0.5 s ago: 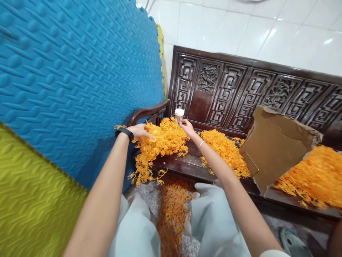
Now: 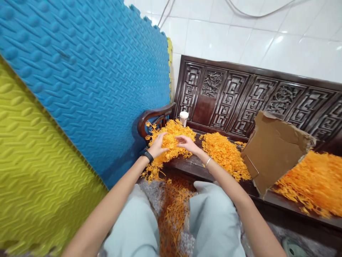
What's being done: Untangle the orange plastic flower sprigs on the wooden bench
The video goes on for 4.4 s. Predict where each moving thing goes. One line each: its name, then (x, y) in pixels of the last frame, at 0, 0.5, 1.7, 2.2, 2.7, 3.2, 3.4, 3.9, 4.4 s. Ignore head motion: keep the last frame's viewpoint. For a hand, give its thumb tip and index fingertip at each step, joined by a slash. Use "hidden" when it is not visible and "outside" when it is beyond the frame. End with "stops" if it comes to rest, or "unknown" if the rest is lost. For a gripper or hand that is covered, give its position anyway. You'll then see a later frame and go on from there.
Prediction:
tangled heap of orange plastic flower sprigs: (169, 143) (171, 143) (173, 142) (172, 141) (176, 141) stops
left hand: (170, 147)/(169, 133) (172, 150)/(176, 137) (181, 158)/(186, 157) (178, 152)/(186, 152) (180, 155)/(190, 151) (175, 155)/(181, 153) (172, 152)/(181, 149) (177, 148)/(184, 144) (164, 155)/(169, 155)
right hand: (176, 145)/(174, 137) (180, 144)/(182, 144) (189, 139)/(191, 141) (187, 140)/(189, 140) (196, 134)/(196, 135) (182, 149)/(189, 151) (184, 143)/(189, 147) (185, 141)/(187, 146) (187, 141)/(187, 141)

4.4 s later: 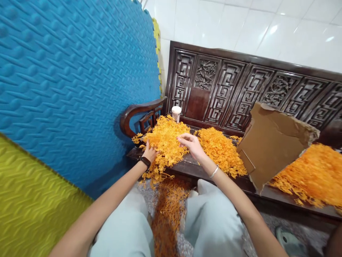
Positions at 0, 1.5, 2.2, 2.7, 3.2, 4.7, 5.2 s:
orange plastic flower sprig: hidden (173, 94) (171, 98) (192, 87) (216, 89) (198, 196) (197, 204)
left hand: (154, 155)/(161, 154) (161, 154)/(161, 149) (179, 127)/(177, 123) unknown
right hand: (178, 140)/(178, 140) (184, 79)/(183, 77) (191, 77)/(180, 75) (225, 72)/(218, 66) (240, 80)/(230, 71) unknown

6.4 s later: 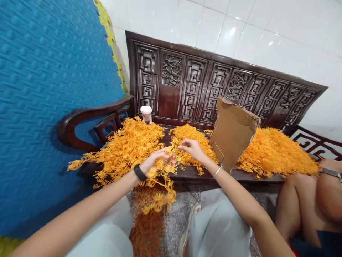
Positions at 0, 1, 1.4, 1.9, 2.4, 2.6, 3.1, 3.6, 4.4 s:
tangled heap of orange plastic flower sprigs: (127, 147) (127, 147) (127, 147) (125, 149) (124, 152) stops
orange plastic flower sprig: (163, 178) (157, 182) (175, 164) (176, 158) (170, 165) (166, 167) (163, 183) (158, 195) (151, 197)
left hand: (169, 156)/(172, 154) (167, 163)/(167, 155) (167, 185)/(170, 174) (147, 169)/(141, 167) unknown
right hand: (178, 147)/(180, 147) (178, 143)/(177, 143) (185, 137)/(186, 136) (190, 135)/(190, 136) (177, 144)/(177, 144) (172, 147)/(172, 147) (173, 154)/(172, 152) (188, 137)/(190, 137) (182, 148)/(179, 149)

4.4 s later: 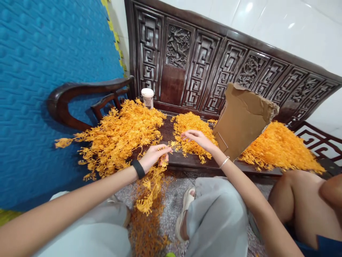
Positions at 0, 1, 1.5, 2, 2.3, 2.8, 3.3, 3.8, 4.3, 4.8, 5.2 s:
orange plastic flower sprig: (153, 181) (151, 194) (147, 193) (152, 196) (161, 189) (163, 193) (170, 179) (170, 172) (168, 182) (161, 182) (154, 189)
left hand: (172, 149)/(172, 153) (175, 156)/(174, 163) (168, 147)/(172, 162) (172, 146)/(176, 163) (180, 146)/(182, 153) (188, 153)/(187, 162) (181, 148)/(180, 148) (178, 146)/(179, 147) (176, 151)/(176, 152) (170, 156)/(171, 153) (169, 157)/(163, 153)
right hand: (186, 135)/(183, 136) (206, 129)/(208, 128) (185, 142)/(184, 143) (176, 155)/(176, 156) (183, 143)/(184, 147) (206, 136)/(206, 136) (192, 138)/(187, 148) (183, 155)/(183, 155) (209, 136)/(209, 137) (206, 139)/(204, 138) (202, 139)/(202, 138)

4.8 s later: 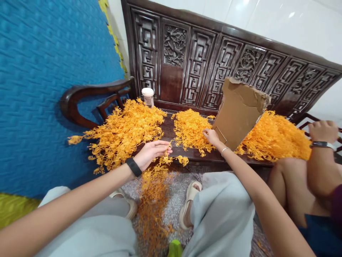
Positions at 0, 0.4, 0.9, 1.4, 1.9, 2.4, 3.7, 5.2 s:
orange plastic flower sprig: (161, 170) (155, 175) (159, 164) (154, 173) (158, 168) (153, 159) (154, 159) (160, 162)
left hand: (169, 147)/(170, 144) (168, 147)/(162, 144) (169, 140)/(163, 139) (168, 142)/(165, 144) (156, 131)/(155, 146) (146, 119)/(150, 132) (151, 123)/(154, 132) (165, 129)/(163, 139)
right hand: (204, 133)/(203, 132) (201, 133)/(201, 132) (170, 148)/(171, 148) (201, 126)/(201, 130) (188, 133)/(189, 136) (170, 161)/(166, 152) (167, 152)/(165, 145) (201, 122)/(200, 123)

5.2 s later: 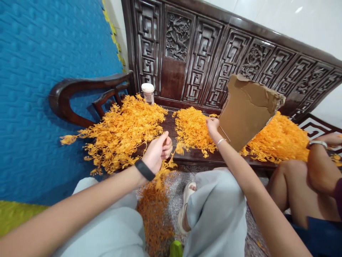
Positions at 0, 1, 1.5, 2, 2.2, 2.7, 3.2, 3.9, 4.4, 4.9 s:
orange plastic flower sprig: (164, 167) (158, 166) (162, 160) (158, 177) (160, 174) (160, 164) (157, 169) (159, 167) (163, 163) (161, 178)
left hand: (169, 131)/(167, 142) (158, 123)/(157, 133) (166, 127)/(166, 138) (162, 132)/(163, 144) (164, 131)/(165, 142) (153, 119)/(156, 131) (154, 126)/(161, 133) (157, 131)/(162, 136) (164, 126)/(164, 135) (164, 130)/(166, 144)
right hand: (205, 122)/(203, 123) (164, 153)/(161, 149) (172, 139)/(175, 141) (207, 127)/(207, 130) (206, 128)/(206, 130) (181, 133)/(181, 136) (160, 155)/(166, 153) (169, 147)/(172, 149) (183, 128)/(185, 132) (212, 129)/(212, 127)

